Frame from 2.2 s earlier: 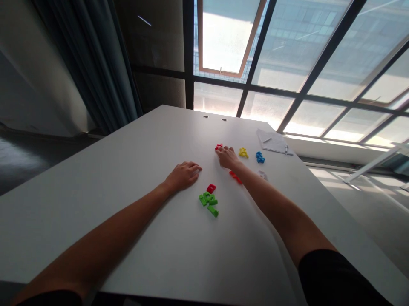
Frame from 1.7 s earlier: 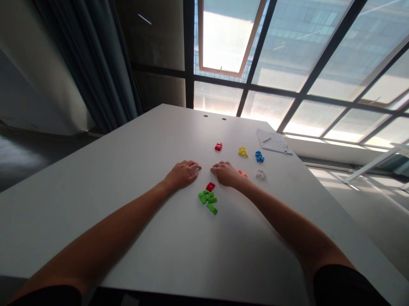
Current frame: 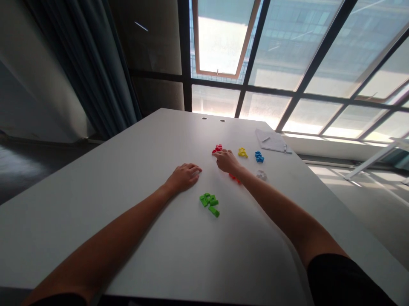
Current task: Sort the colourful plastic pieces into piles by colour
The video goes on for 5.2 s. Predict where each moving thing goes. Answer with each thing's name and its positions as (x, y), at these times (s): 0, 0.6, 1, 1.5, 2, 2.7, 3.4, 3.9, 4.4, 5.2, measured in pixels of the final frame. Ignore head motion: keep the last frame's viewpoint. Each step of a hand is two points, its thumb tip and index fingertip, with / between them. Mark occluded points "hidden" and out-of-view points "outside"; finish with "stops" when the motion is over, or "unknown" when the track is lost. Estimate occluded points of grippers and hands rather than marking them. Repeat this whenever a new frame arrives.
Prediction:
green plastic piece: hidden hidden (215, 199) (209, 169) stops
green plastic piece: hidden hidden hidden (207, 192) (207, 192) (215, 171) stops
green plastic piece: (203, 201) (203, 201) (203, 201) (203, 201) (203, 201) (203, 201) (204, 195) (213, 176) stops
green plastic piece: (214, 211) (214, 211) (214, 211) (214, 211) (214, 211) (214, 211) (214, 211) (214, 211) (214, 211) (219, 184)
left hand: (197, 175)/(201, 172) (197, 176)/(202, 174) (205, 193)/(214, 196) (201, 173)/(206, 166) (200, 178)/(207, 176) (197, 178)/(202, 176) stops
right hand: (219, 160)/(212, 158) (227, 203)/(218, 206) (227, 202)/(219, 206) (226, 199)/(218, 202) (226, 200)/(213, 196) (223, 186)/(215, 172) (215, 204)/(204, 202) (223, 189)/(213, 180) (223, 189)/(213, 185) (224, 190)/(217, 183)

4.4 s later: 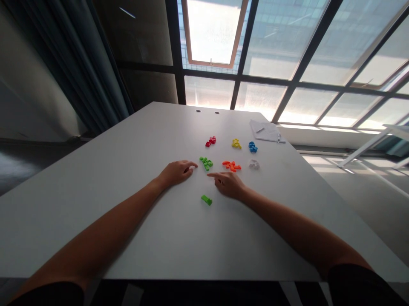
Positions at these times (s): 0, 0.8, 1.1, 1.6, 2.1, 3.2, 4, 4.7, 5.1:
red plastic piece: (208, 144) (208, 144) (208, 144) (208, 144) (208, 144) (208, 144) (208, 144) (208, 144) (207, 158)
green plastic piece: (206, 200) (212, 175) (213, 171) stops
bunch of red plastic pieces: (212, 139) (212, 139) (212, 139) (212, 139) (212, 139) (212, 139) (212, 139) (211, 147) (210, 151)
bunch of blue plastic pieces: (252, 147) (252, 147) (252, 147) (252, 147) (252, 147) (252, 147) (251, 146) (246, 146) (244, 147)
left hand: (191, 169)/(196, 167) (191, 169)/(197, 168) (191, 170)/(197, 168) (193, 172)/(198, 169) (198, 209)/(205, 182) (201, 207)/(206, 193) (188, 157)/(186, 161) stops
right hand: (217, 180)/(207, 176) (217, 180)/(211, 174) (217, 175)/(213, 167) (219, 176)/(215, 176) (224, 220)/(223, 182) (227, 199)/(222, 187) (251, 145)/(255, 142) unknown

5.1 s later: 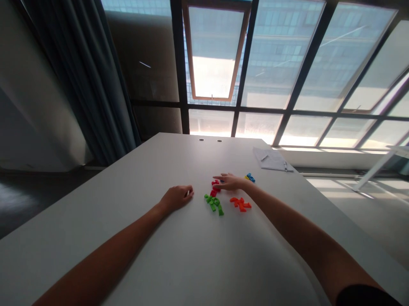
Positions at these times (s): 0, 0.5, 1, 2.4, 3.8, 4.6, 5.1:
bunch of yellow plastic pieces: (247, 178) (226, 194) (222, 197) hidden hidden hidden hidden
bunch of blue plastic pieces: (251, 178) (235, 183) (229, 182) hidden hidden hidden hidden
bunch of orange plastic pieces: (240, 204) (240, 204) (232, 206) hidden hidden hidden hidden
pile of mixed-colour plastic pieces: hidden hidden hidden (209, 200) (198, 196) (186, 194) (184, 191)
left hand: (192, 193)/(190, 195) (191, 191)/(190, 194) (206, 200)/(205, 187) (227, 224)/(229, 208) (211, 199)/(210, 184) (216, 205)/(221, 195) (205, 199)/(210, 191)
right hand: (214, 185)/(215, 175) (242, 182)/(238, 175) (227, 190)/(228, 180) (243, 192)/(235, 189) (237, 200)/(234, 194) stops

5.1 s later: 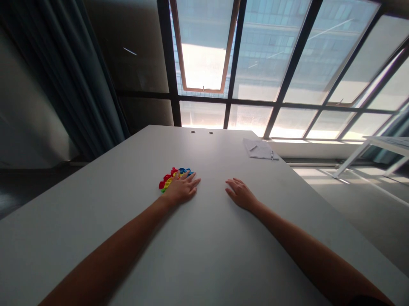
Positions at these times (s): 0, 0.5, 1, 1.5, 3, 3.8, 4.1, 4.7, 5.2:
left hand: (196, 187)/(200, 180) (189, 181)/(193, 178) (207, 217)/(210, 196) (206, 218)/(209, 196) (202, 213)/(208, 195) (203, 213)/(208, 195) (203, 212)/(208, 195) (185, 176)/(185, 172) (195, 174)/(190, 169)
right hand: (226, 189)/(224, 183) (226, 190)/(224, 184) (226, 191)/(223, 185) (223, 210)/(222, 195) (219, 212)/(220, 193) (220, 212)/(220, 193) (220, 212)/(219, 193) (224, 207)/(219, 199) (224, 207)/(219, 199)

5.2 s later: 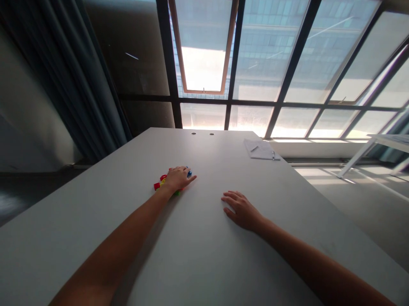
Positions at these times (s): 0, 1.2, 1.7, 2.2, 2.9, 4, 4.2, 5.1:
pile of mixed-colour plastic pieces: (173, 181) (198, 195) (211, 214) stops
blue plastic piece: hidden hidden hidden (229, 203) (235, 182) (237, 181) stops
blue plastic piece: hidden hidden hidden (224, 195) (224, 195) (238, 189) (245, 186) (242, 181)
left hand: (196, 176)/(191, 171) (209, 193)/(208, 180) (218, 203)/(218, 188) (199, 203)/(200, 192) (189, 196)/(192, 190) stops
right hand: (225, 209)/(220, 200) (227, 204)/(221, 194) (233, 198)/(227, 195) (234, 201)/(226, 204) (240, 193)/(236, 183) (242, 192)/(238, 191) (248, 189)/(245, 187) (239, 191)/(237, 182)

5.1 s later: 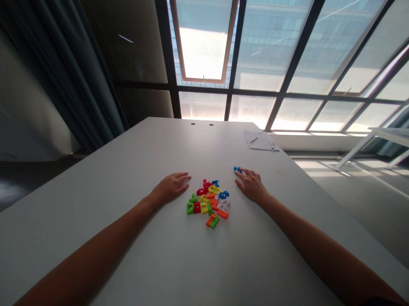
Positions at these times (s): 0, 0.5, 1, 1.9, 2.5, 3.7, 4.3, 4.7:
blue plastic piece: (236, 169) (234, 154) stops
blue plastic piece: (240, 170) (237, 154) stops
blue plastic piece: (215, 183) (215, 183) (215, 183) (233, 169) (233, 156) stops
yellow plastic piece: hidden hidden hidden (218, 189) (218, 189) (218, 189) (217, 188) (228, 183)
right hand: (237, 180)/(235, 172) (232, 162)/(234, 156) (233, 169)/(228, 166) (239, 176)/(233, 173) (236, 168)/(233, 164) (240, 177)/(238, 170) (228, 193)/(217, 196) (233, 184)/(223, 183)

